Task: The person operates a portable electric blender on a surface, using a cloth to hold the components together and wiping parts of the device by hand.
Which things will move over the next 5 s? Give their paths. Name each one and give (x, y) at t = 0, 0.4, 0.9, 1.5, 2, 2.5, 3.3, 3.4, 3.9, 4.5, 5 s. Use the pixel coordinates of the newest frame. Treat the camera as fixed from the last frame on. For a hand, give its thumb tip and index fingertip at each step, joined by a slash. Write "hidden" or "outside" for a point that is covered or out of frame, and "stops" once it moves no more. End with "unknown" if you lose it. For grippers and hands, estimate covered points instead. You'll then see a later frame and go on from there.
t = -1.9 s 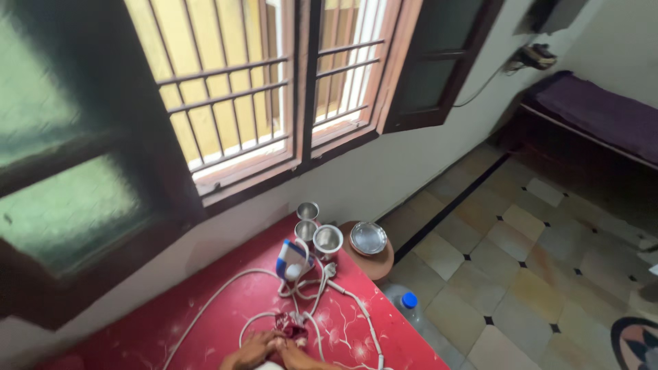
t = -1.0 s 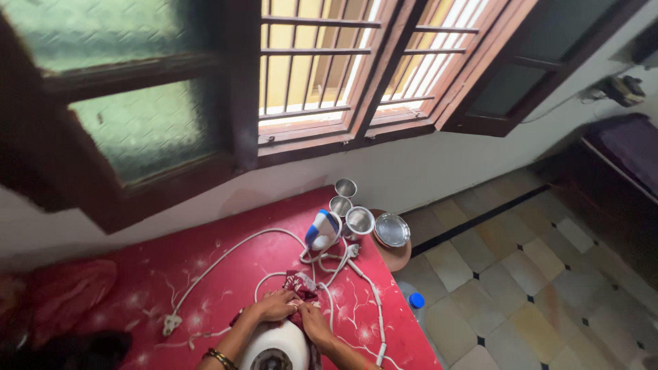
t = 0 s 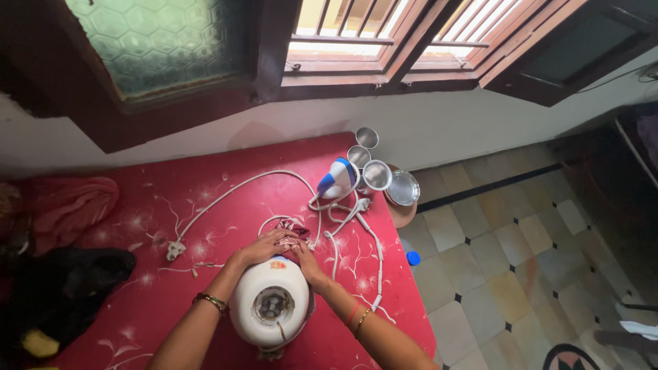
maroon patterned cloth: (291, 237) (288, 239) (286, 246) (273, 228) (262, 259) (255, 253) (246, 254) (248, 270) (243, 270) (230, 256) (257, 274)
left hand: (290, 250)/(295, 238) (277, 230)/(283, 226) (268, 267)/(265, 247) (260, 239)/(265, 228) (253, 273)/(255, 251) (238, 266)/(243, 251) (224, 259)/(224, 244) (226, 274)/(221, 256) (226, 284)/(226, 268) (219, 269)/(220, 259) (240, 273)/(237, 256)
right hand: (296, 248)/(292, 242) (293, 233)/(295, 229) (275, 264)/(276, 248) (266, 235)/(270, 228) (260, 258)/(262, 248) (254, 251)/(252, 252) (229, 223)/(240, 227) (231, 244)/(240, 246) (228, 271)/(233, 265) (217, 260)/(222, 256) (250, 243)/(255, 239)

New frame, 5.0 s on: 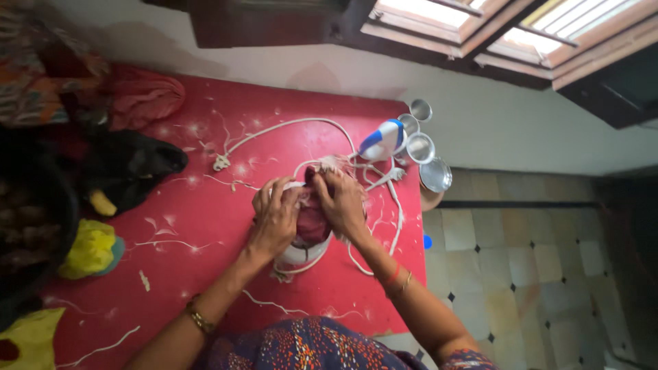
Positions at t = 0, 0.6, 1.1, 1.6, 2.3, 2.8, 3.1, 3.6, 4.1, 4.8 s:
maroon patterned cloth: (311, 211) (316, 229) (321, 210) (312, 207) (276, 229) (262, 214) (263, 216) (291, 236) (344, 268) (341, 263)
left hand: (296, 205)/(299, 189) (323, 226)/(319, 200) (318, 202)/(318, 191) (306, 176)/(306, 185) (263, 237)/(255, 223) (253, 230)/(255, 224) (248, 226)/(252, 219) (285, 274)/(270, 257) (332, 292)/(345, 269) (335, 261)/(341, 241)
right hand: (314, 181)/(316, 181) (334, 213)/(323, 206) (329, 200)/(322, 206) (333, 177)/(334, 194) (258, 217)/(262, 217) (252, 223)/(244, 225) (256, 209)/(263, 211) (293, 278)/(288, 258) (346, 268)/(345, 251) (329, 257)/(338, 247)

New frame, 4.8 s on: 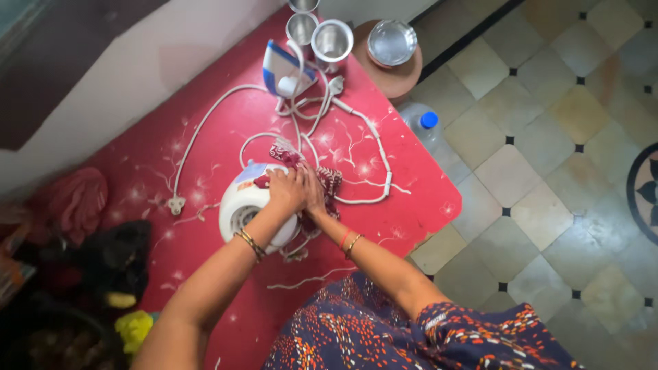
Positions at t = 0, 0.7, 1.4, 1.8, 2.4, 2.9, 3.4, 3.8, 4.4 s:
maroon patterned cloth: (313, 177) (290, 189) (277, 174) (277, 176) (273, 166) (266, 171) (268, 175) (260, 160) (249, 172)
left hand: (302, 180)/(297, 158) (271, 197)/(273, 177) (264, 172)/(261, 162) (259, 183)/(258, 174) (250, 171)/(251, 164) (241, 188)/(238, 176) (247, 197)/(241, 181) (253, 167)/(248, 159) (247, 183)/(242, 178)
right hand: (300, 179)/(305, 164) (280, 195)/(275, 179) (271, 167)/(268, 158) (271, 179)/(270, 168) (267, 169)/(263, 154) (251, 184)/(248, 169) (255, 190)/(253, 172) (249, 162)/(254, 149) (235, 180)/(235, 168)

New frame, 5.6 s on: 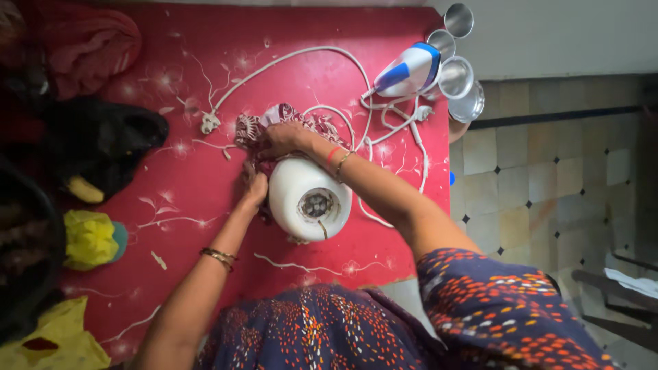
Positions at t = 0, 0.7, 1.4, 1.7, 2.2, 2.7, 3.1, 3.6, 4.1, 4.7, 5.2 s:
maroon patterned cloth: (264, 146) (263, 167) (268, 177) (265, 166) (274, 151) (319, 121) (320, 142) (324, 141) (312, 138) (270, 148) (313, 177)
left hand: (262, 170)/(252, 161) (264, 187)/(273, 186) (271, 202)/(289, 204) (269, 187)/(282, 185) (277, 167)/(267, 161) (309, 127)/(300, 112) (307, 147)/(293, 126) (320, 148)/(309, 124) (301, 141)/(298, 125) (252, 162)/(243, 152) (300, 171)/(300, 149)
right hand: (258, 161)/(258, 147) (264, 185)/(263, 175) (274, 193)/(262, 176) (264, 176)/(263, 166) (280, 158)/(276, 141) (327, 123)/(327, 117) (331, 140)/(331, 139) (336, 147)/(332, 146) (322, 168)/(319, 156) (300, 147)/(293, 139) (324, 177)/(322, 160)

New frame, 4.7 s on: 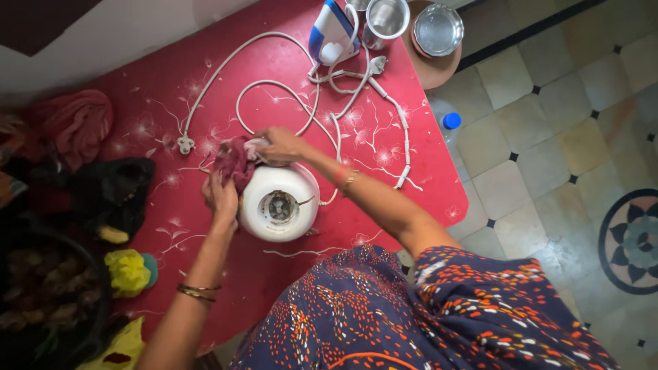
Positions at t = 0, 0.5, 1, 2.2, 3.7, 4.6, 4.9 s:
white blender base: (279, 202) (275, 212) (275, 212) (275, 212) (275, 212) (268, 215) (250, 214)
maroon patterned cloth: (236, 160) (283, 175) (285, 148) (283, 154) (277, 176) (288, 165) (269, 161)
left hand: (228, 178)/(219, 171) (270, 172)/(265, 151) (266, 160)/(267, 156) (267, 164)/(271, 158) (267, 182)/(269, 168) (269, 164)/(272, 156) (224, 170)/(228, 163)
right hand: (257, 151)/(254, 145) (289, 172)/(285, 156) (287, 152)/(289, 149) (293, 155)/(295, 159) (292, 171)/(286, 164) (309, 182)/(308, 174) (294, 178)/(286, 168)

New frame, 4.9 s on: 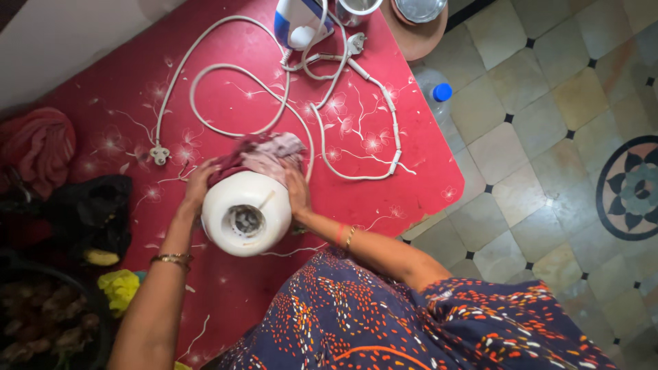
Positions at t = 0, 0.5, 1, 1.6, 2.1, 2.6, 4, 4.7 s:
white blender base: (247, 213) (256, 199) (259, 222) stops
maroon patterned cloth: (261, 155) (217, 146) (263, 167) (270, 145) (260, 170) (269, 144) (274, 157) (270, 164)
left hand: (218, 169)/(221, 160) (204, 172)/(222, 166) (246, 185)/(238, 154) (256, 151)/(265, 142) (238, 182)/(237, 157) (256, 156)/(263, 143) (256, 157)/(260, 150) (240, 172)/(247, 160)
right hand: (288, 171)/(279, 161) (238, 143)/(235, 130) (266, 179)/(266, 153) (276, 149)/(277, 143) (263, 176)/(266, 160) (277, 154)/(280, 145) (286, 168)/(293, 159) (280, 183)/(278, 169)

